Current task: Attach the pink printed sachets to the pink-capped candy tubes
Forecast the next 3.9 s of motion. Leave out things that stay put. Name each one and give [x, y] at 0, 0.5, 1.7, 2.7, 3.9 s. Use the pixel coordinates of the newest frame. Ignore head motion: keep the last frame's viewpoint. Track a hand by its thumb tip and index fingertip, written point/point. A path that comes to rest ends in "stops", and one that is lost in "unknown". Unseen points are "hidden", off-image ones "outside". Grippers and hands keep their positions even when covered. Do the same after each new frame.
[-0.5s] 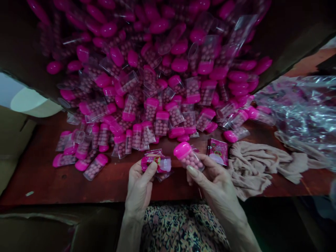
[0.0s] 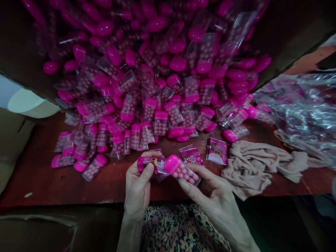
pink-capped candy tube: [182, 172] [185, 179] [187, 176] [174, 174] [173, 178]
pink printed sachet: [151, 165] [158, 167] [162, 170] [153, 158] [159, 160]
left hand: [152, 161]/[158, 155] [159, 165]/[165, 160] [164, 170]/[169, 164] [166, 167]/[164, 161] [165, 170]/[168, 168]
right hand: [182, 183]/[181, 166] [190, 190]/[185, 170] [190, 183]/[183, 168] [177, 182]/[175, 165] [171, 186]/[176, 177]

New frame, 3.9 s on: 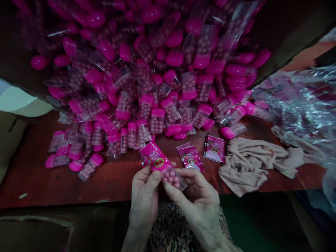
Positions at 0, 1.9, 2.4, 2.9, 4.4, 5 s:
right hand: [168, 185]/[173, 176] [248, 160]/[247, 153] unknown

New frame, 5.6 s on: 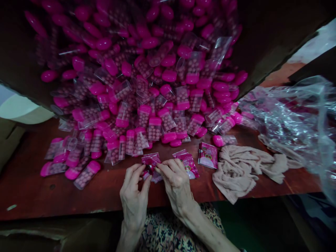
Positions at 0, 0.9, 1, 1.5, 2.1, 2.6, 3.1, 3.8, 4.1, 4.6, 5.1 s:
pink-capped candy tube: [225, 141] [225, 141] [225, 141] [225, 141] [232, 143] [177, 174] [174, 175] [176, 176] [173, 175] [177, 179] [175, 177]
pink printed sachet: [152, 170] [150, 178] [150, 176] [145, 176] [148, 167] [147, 165] [152, 163] [154, 157] [152, 158] [160, 159] [161, 157]
left hand: [148, 174]/[147, 166] [147, 171]/[146, 171] [145, 170]/[143, 173] [140, 167]/[137, 167] [136, 156]/[136, 156] [134, 155]/[140, 154] [139, 156]/[144, 157] [163, 162]/[161, 158] [168, 164]/[167, 159] [172, 167]/[176, 161] [168, 165]/[173, 164]
right hand: [159, 167]/[155, 169] [159, 176]/[156, 188] [161, 178]/[155, 183] [229, 142]/[224, 137] [231, 147]/[232, 141] [178, 178]/[185, 169] [173, 177]/[179, 172] [174, 176]/[181, 174] [171, 178]/[177, 174] [174, 178]/[181, 174] [171, 177]/[180, 173]

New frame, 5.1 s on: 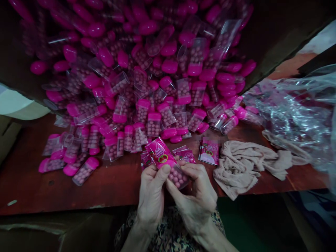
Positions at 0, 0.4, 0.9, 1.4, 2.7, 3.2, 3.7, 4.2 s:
pink-capped candy tube: [175, 174] [169, 172] [167, 170] [167, 170] [168, 174] [167, 173] [165, 178] [168, 174]
pink printed sachet: [160, 154] [156, 153] [155, 153] [155, 153] [154, 156] [155, 157] [152, 159] [156, 157]
left hand: [168, 162]/[173, 161] [161, 159]/[167, 156] [162, 161]/[165, 158] [159, 160]/[166, 158] [163, 164]/[167, 161] [158, 167]/[163, 163] [165, 168]/[168, 161] [159, 167]/[165, 171]
right hand: [171, 174]/[180, 171] [168, 176]/[174, 169] [167, 175]/[171, 169] [168, 175]/[172, 168] [168, 178]/[174, 169] [166, 178]/[172, 169] [164, 182]/[168, 174] [167, 178]/[172, 169]

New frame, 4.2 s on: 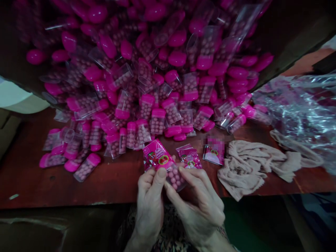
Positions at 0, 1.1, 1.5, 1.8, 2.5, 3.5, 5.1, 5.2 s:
pink-capped candy tube: [173, 174] [172, 180] [170, 178] [164, 180] [170, 170] [171, 169] [170, 179] [168, 178]
pink printed sachet: [160, 156] [151, 165] [151, 165] [146, 170] [153, 157] [154, 157] [165, 168] [163, 166]
left hand: [163, 167]/[169, 170] [162, 175]/[173, 170] [148, 172]/[150, 153] [143, 172]/[143, 155] [159, 169]/[156, 167] [154, 171]/[155, 161] [172, 177]/[173, 176] [168, 175]/[169, 174]
right hand: [171, 178]/[177, 169] [171, 186]/[177, 182] [173, 184]/[173, 180] [168, 186]/[168, 180] [168, 176]/[175, 170] [168, 175]/[176, 170] [166, 186]/[168, 167] [164, 186]/[167, 165]

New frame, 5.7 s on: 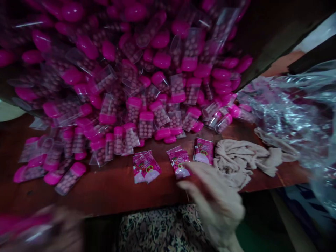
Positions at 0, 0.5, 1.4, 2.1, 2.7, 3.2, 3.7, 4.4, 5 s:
pink printed sachet: [149, 169] [149, 169] [146, 168] [150, 166] [151, 163] [164, 167] [161, 178] [149, 173] [155, 179]
right hand: [186, 181]/[190, 163] [232, 162]/[232, 165] [152, 174]/[153, 177] [161, 177]/[154, 173] [178, 167]/[176, 165] [174, 173]/[176, 176] [163, 190]/[164, 171] [182, 170]/[175, 176] [184, 168]/[182, 155]

